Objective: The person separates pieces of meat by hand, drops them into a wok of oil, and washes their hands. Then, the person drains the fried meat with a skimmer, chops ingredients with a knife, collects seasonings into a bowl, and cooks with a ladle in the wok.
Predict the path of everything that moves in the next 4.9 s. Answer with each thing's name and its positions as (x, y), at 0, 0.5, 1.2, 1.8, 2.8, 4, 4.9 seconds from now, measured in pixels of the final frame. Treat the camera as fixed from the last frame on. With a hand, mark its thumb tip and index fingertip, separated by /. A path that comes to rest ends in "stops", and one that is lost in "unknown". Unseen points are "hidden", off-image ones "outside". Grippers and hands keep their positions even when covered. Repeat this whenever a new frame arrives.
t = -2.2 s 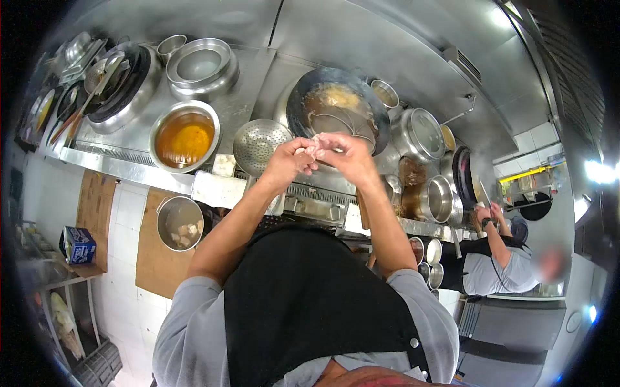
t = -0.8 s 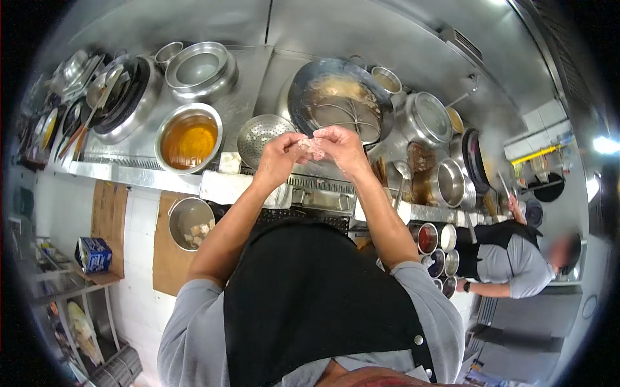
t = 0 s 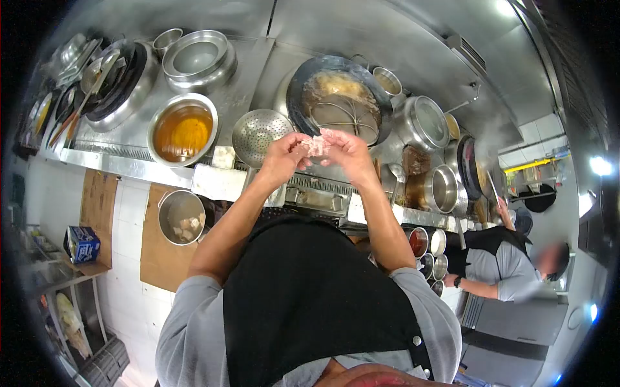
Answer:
raw meat piece: (317, 146) (334, 118) hidden hidden hidden hidden hidden
raw meat piece: hidden (288, 133) (285, 135) (314, 146) hidden hidden hidden
left hand: (308, 145)/(310, 141) (289, 131)/(291, 131) (281, 130)/(278, 130) (283, 147)/(285, 149) (289, 138)/(291, 116) (167, 317)/(159, 317) (66, 220)/(63, 215)
right hand: (327, 143)/(321, 131) (338, 111)/(331, 108) (295, 136)/(285, 122) (326, 148)/(317, 137) (291, 146)/(288, 133) (363, 231)/(370, 221) (103, 168)/(105, 151)

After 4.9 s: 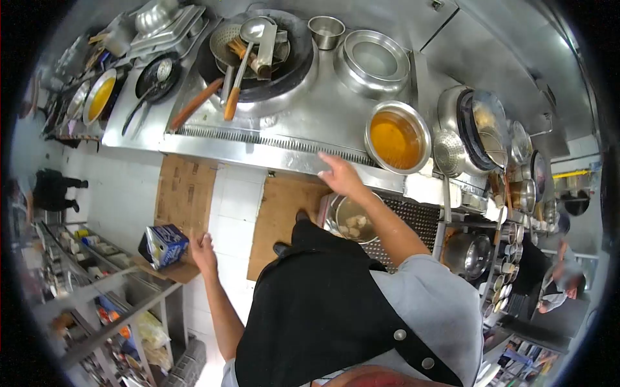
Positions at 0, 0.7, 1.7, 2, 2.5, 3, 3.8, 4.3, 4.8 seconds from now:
left hand: (208, 235)/(195, 228) (309, 64)/(306, 67) (348, 43)/(358, 48) (341, 65)/(345, 69) (328, 56)/(337, 61) (351, 43)/(356, 48) (350, 72)/(351, 79) (322, 66)/(334, 73) (311, 115)/(316, 117)
right hand: (322, 170)/(321, 149) (365, 66)/(365, 67) (348, 44)/(354, 47) (365, 57)/(370, 55) (321, 58)/(327, 52) (356, 36)/(354, 44) (324, 65)/(323, 71) (302, 75)/(315, 73) (298, 104)/(294, 106)

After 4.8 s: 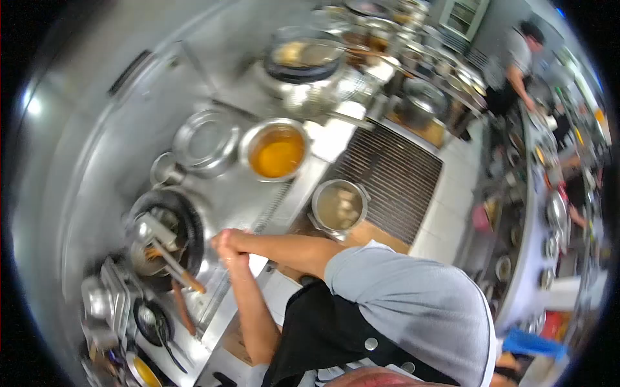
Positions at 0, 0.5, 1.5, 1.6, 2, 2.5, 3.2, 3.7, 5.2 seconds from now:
wire mesh skimmer with wooden handle: (322, 51) (322, 51) (322, 51) (322, 51) (322, 51) (317, 50) (289, 43) (297, 45) (312, 45)
long steel ladle with wooden grip: hidden hidden (397, 50) (397, 50) (395, 44) (382, 30) (357, 31) (350, 35) (349, 32)
batch of golden fried shrimp and meat: (290, 52) (290, 52) (290, 52) (290, 52) (290, 52) (290, 52) (290, 52) (312, 57) (317, 54)
left hand: (224, 228)/(228, 223) (286, 227)/(288, 234) (375, 125)/(378, 125) (380, 105)/(383, 106) (372, 48)/(367, 56) (366, 53)/(348, 51) (323, 65)/(321, 66) (333, 65)/(333, 67) (337, 58)/(337, 60)
right hand: (216, 229)/(218, 231) (413, 215)/(413, 216) (469, 157)/(468, 165) (455, 136)/(455, 143) (406, 68)/(405, 68) (393, 55)/(389, 52) (363, 44)/(359, 45) (358, 51)/(354, 46) (357, 47)/(354, 39)

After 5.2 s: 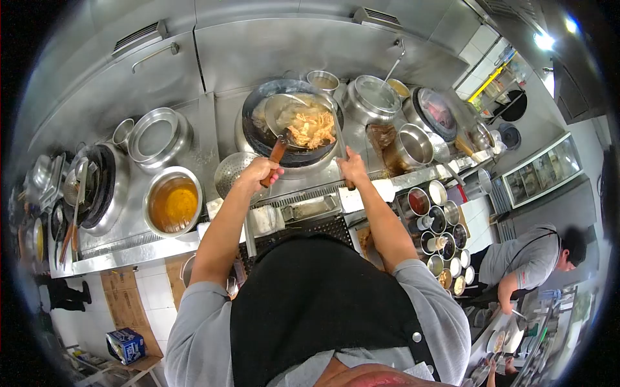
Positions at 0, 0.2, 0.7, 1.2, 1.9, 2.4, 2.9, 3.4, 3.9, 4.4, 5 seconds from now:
wire mesh skimmer with wooden handle: (294, 119) (287, 112) (289, 114) (291, 115) (286, 115) (283, 116) (291, 115) (297, 113) (319, 106) (340, 119) (323, 117)
long steel ladle with wooden grip: (338, 134) (336, 128) (334, 137) (342, 128) (336, 146) (337, 133) (330, 128) (360, 126) (377, 113) (375, 122) (373, 122)
batch of golden fried shrimp and meat: (312, 128) (306, 126) (307, 128) (313, 126) (304, 126) (303, 127) (304, 121) (303, 104) (326, 97) (353, 112) (332, 112)
left hand: (277, 163)/(278, 165) (275, 166)/(277, 166) (275, 168)/(276, 168) (280, 169)/(281, 168) (272, 169)/(272, 170) (279, 170)/(279, 169) (282, 169)/(283, 169) (281, 168)/(285, 166) (303, 175)/(305, 171) (331, 178)/(331, 174) (302, 188)/(304, 182)
right hand: (338, 158)/(348, 144) (336, 152)/(346, 137) (334, 161)/(334, 157) (347, 157)/(353, 144) (336, 170)/(337, 164) (335, 160)/(340, 150) (336, 160)/(339, 146) (362, 156)/(361, 148) (375, 148)/(374, 135) (382, 157)/(380, 139) (371, 160)/(371, 145)

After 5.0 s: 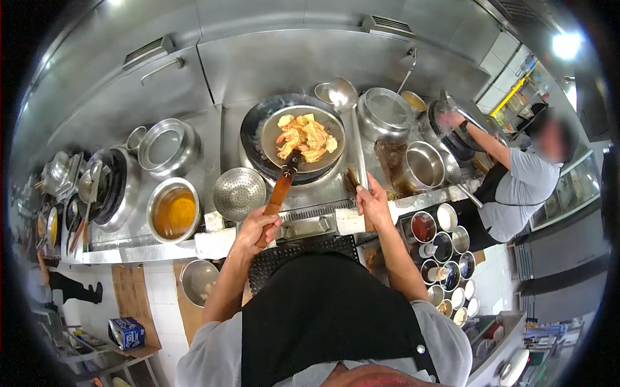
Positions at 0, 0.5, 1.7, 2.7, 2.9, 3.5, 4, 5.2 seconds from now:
wire mesh skimmer with wooden handle: (301, 140) (321, 134) outside outside outside outside outside (249, 114)
long steel ladle with wooden grip: (357, 145) (335, 202) outside outside outside outside outside (308, 165)
batch of golden fried shrimp and meat: (305, 136) (324, 134) outside outside outside outside outside hidden
left hand: (277, 214)/(281, 207) (266, 222)/(272, 213) outside outside outside outside outside (233, 184)/(234, 188)
right hand: (358, 186)/(361, 169) (350, 226)/(338, 214) outside outside outside outside outside (310, 197)/(318, 176)

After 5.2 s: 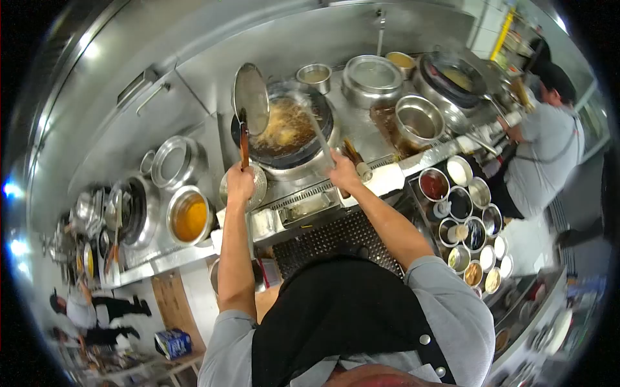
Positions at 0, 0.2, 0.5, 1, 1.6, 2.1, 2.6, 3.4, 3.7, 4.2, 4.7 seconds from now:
wire mesh skimmer with wooden handle: (250, 102) (238, 107) (242, 117) (232, 126) (231, 126) (225, 103) (227, 116) (211, 116) (227, 133) (261, 163) hidden
long steel ladle with wooden grip: (320, 136) (312, 122) (295, 132) (291, 131) (280, 126) (273, 127) (277, 144) (282, 143) (323, 165) (417, 367) outside
small fried meat chunks: (286, 124) (286, 124) (286, 124) (252, 121) (255, 125) (254, 106) (284, 130) (284, 130) (284, 130) (284, 130) hidden
single yellow fried piece: hidden hidden hidden hidden hidden hidden (241, 125) (258, 114) (296, 118) (451, 335) outside
left hand: (249, 166)/(250, 169) (244, 163)/(243, 166) (261, 166)/(263, 168) (243, 175)/(244, 174) (240, 181)/(240, 186) (237, 179)/(238, 181) (233, 179)/(233, 182) (228, 180)/(230, 182) (238, 191)/(239, 192) (275, 171)/(281, 170) (327, 147)/(334, 151)
right hand: (327, 166)/(332, 145) (315, 145)/(319, 135) (298, 146)/(301, 144) (305, 169)/(308, 145) (292, 163)/(298, 140) (275, 160)/(283, 141) (280, 164)/(283, 158) (297, 172)/(297, 170) (338, 209)/(333, 192) outside/(401, 373) outside

